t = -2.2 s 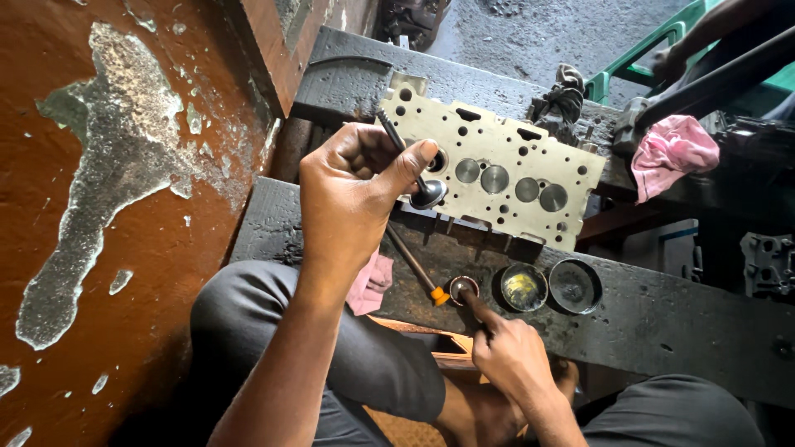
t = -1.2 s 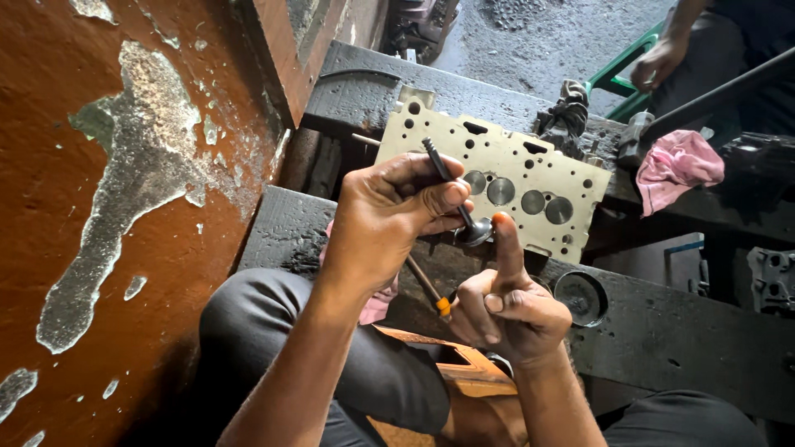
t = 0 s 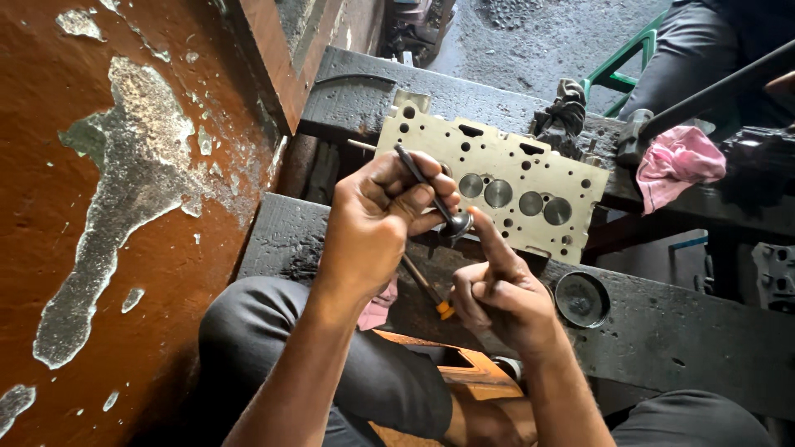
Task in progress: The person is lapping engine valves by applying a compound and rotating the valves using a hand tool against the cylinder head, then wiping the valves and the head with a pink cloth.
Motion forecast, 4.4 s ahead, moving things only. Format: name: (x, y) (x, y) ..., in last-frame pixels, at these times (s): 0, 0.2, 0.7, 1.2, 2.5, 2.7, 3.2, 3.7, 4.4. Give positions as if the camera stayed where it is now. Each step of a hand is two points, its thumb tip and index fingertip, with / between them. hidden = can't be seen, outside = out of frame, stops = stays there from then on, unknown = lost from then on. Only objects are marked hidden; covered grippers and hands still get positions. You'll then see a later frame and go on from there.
dark steel engine valve: (437, 200) (423, 174) (465, 168) (463, 168) (440, 175) stops
pink cloth: (379, 302) (379, 302) (379, 302) (369, 287) (419, 174) (365, 201) (307, 186) (300, 170) (336, 177)
valve lapping stick with orange suction cup: (424, 283) (424, 283) (424, 283) (424, 283) hidden hidden (395, 254) (469, 238) (417, 158)
left hand: (430, 187)/(435, 171) (430, 175)/(422, 159) (447, 197)/(445, 163) (408, 285)/(363, 265) (374, 134)/(393, 141) (311, 142)/(357, 163) (267, 128)/(289, 140) (269, 139)/(275, 138) (310, 136)/(313, 141)
right hand: (481, 295)/(466, 221) (486, 259)/(493, 196) (484, 177)/(592, 119) (470, 181)/(516, 151) (396, 235)/(391, 194) (389, 266)/(372, 233) (414, 313)/(411, 282) (427, 240)/(427, 234) (400, 165)/(407, 153)

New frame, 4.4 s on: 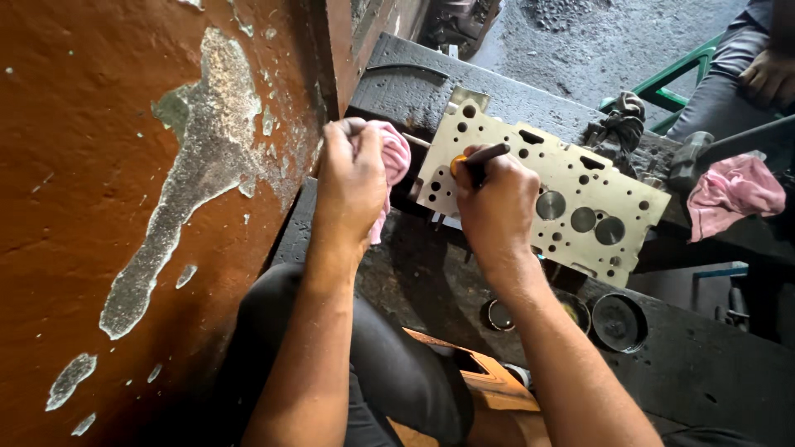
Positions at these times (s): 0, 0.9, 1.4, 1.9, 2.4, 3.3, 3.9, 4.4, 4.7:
dark steel engine valve: hidden (514, 189) (451, 161) (445, 175) (450, 163) (485, 212) (459, 173) (500, 186) (490, 176)
pink cloth: (390, 168) (385, 263) (394, 247) (386, 249) (482, 242) (483, 278) (434, 277) stops
valve lapping stick with orange suction cup: (478, 158) (647, 196) (489, 256) (468, 284) stops
left hand: (376, 123)/(377, 128) (455, 232)/(442, 211) (451, 153)/(453, 144) (452, 160)/(446, 146) (464, 176)/(473, 171) (487, 191)/(494, 181) (449, 152)/(448, 138) (503, 176)/(489, 157) (497, 172)/(484, 148)
right hand: (459, 163)/(467, 152) (612, 179)/(608, 186) (468, 273)/(475, 274) (387, 267)/(393, 237) (496, 254)/(481, 208) (506, 258)/(509, 219) (476, 303)/(473, 266) (566, 365)/(566, 335) (567, 359)/(568, 331)

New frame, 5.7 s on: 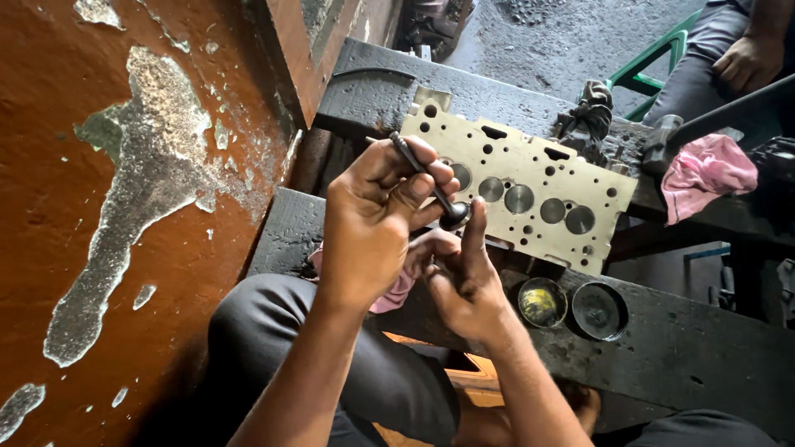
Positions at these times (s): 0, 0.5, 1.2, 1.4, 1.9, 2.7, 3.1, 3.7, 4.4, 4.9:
dark steel engine valve: (434, 185) (448, 194) (467, 199) (468, 199) (477, 197) (479, 198) (469, 199) (464, 204) (445, 187) (443, 184)
left hand: (428, 176)/(431, 159) (446, 186)/(450, 165) (465, 191)/(466, 168) (468, 195)/(465, 168) (478, 191)/(469, 166) (481, 193)/(469, 169) (480, 188)/(462, 175) (475, 187)/(454, 183) (453, 165)/(437, 167) (452, 164)/(436, 161)
right hand: (439, 277)/(488, 205) (458, 272)/(496, 207) (472, 270)/(492, 217) (472, 265)/(480, 218) (470, 268)/(510, 208) (474, 273)/(506, 198) (461, 274)/(504, 216) (474, 268)/(492, 215) (512, 352)/(489, 301) (511, 351)/(486, 298)

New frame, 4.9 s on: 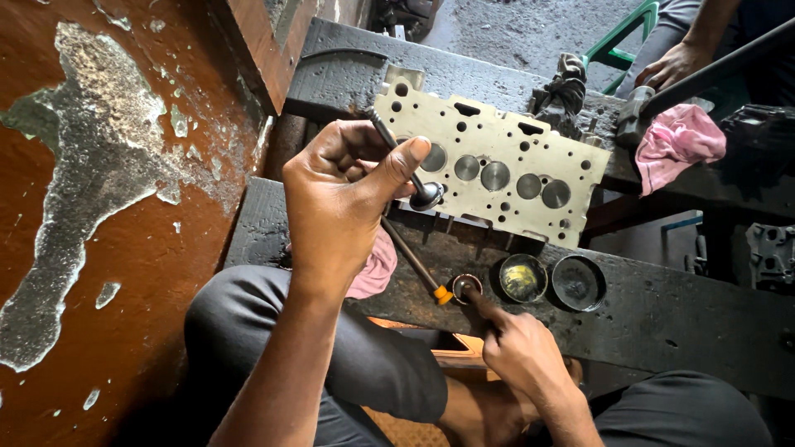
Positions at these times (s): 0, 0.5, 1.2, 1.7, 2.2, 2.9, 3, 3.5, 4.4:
dark steel engine valve: (407, 166) (453, 188) (451, 193) (445, 173) (451, 136) (410, 142) (403, 147) (393, 149) (393, 149)
pink cloth: (371, 267) (371, 267) (371, 267) (371, 267) (371, 267) (367, 272) (367, 274) (333, 204) (301, 226)
left hand: (417, 145)/(401, 144) (450, 177)/(443, 161) (444, 181)/(453, 162) (448, 178)/(443, 157) (412, 167)/(423, 139) (350, 254)/(353, 253) (362, 252)/(354, 243) (329, 165)/(330, 164) (221, 118)/(246, 145)
right hand: (493, 333)/(468, 282) (475, 294)/(507, 208) (483, 295)/(486, 204) (507, 238)/(534, 167) (479, 146)/(567, 103) (415, 154)/(427, 124) (408, 157)/(411, 128) (429, 203)/(448, 129) (323, 280)/(340, 284)

